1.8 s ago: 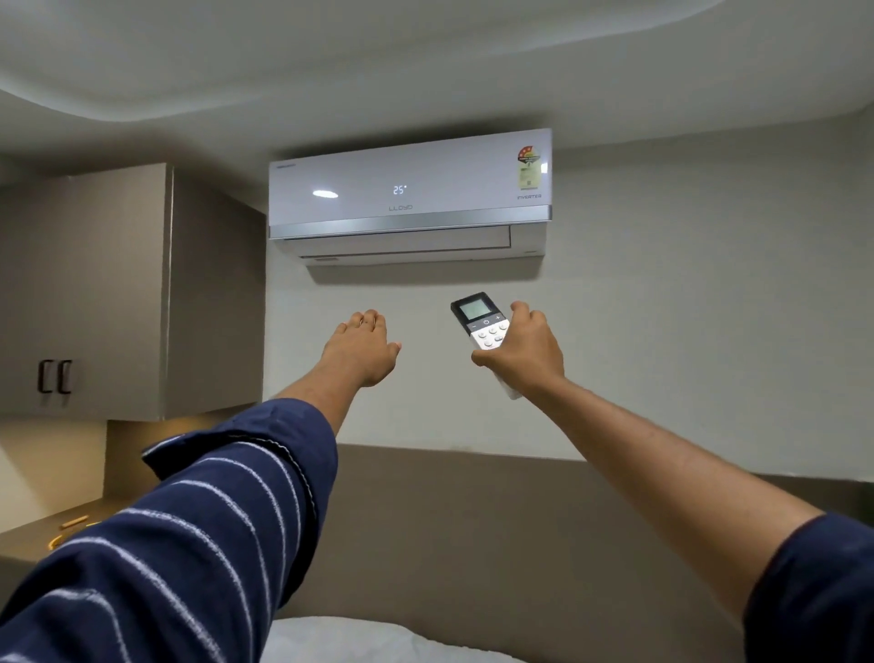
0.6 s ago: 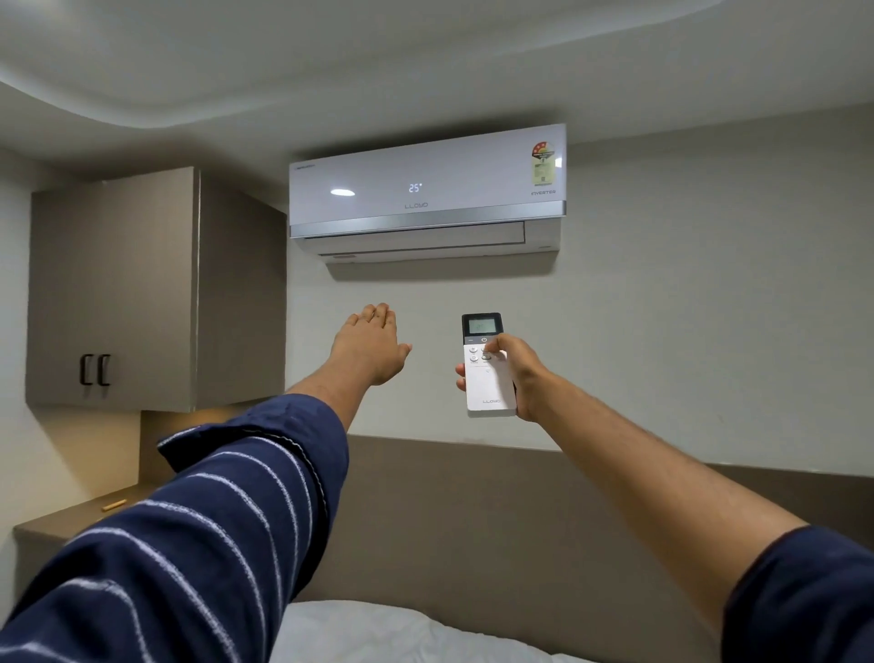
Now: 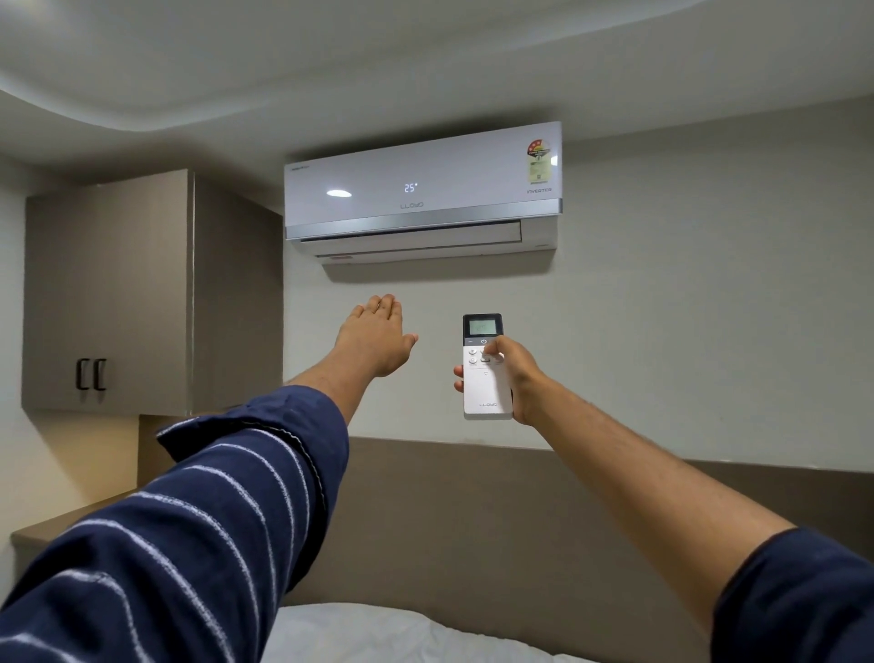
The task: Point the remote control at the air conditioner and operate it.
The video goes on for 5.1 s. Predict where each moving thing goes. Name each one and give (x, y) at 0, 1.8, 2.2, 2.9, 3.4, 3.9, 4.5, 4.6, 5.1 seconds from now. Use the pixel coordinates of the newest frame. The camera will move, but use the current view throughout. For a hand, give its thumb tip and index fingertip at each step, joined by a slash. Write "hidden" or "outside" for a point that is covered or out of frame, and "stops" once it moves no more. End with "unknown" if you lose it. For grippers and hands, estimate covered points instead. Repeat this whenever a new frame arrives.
white remote control with black display: (486, 365) (477, 371) (477, 369) (477, 374) (475, 378) (475, 372) (475, 370) (474, 369) (495, 391)
left hand: (410, 332)/(392, 295) (402, 332)/(385, 294) (403, 333)/(386, 295) (399, 334)/(382, 296) (397, 339)/(382, 302) (401, 334)/(386, 296) (398, 332)/(385, 294) (396, 332)/(383, 293) (428, 351)/(415, 313)
right hand: (485, 362)/(467, 361) (474, 368)/(461, 368) (473, 365)/(460, 365) (473, 371)/(460, 370) (472, 375)/(458, 374) (473, 369)/(460, 368) (472, 368)/(459, 366) (471, 367)/(457, 365) (496, 388)/(484, 384)

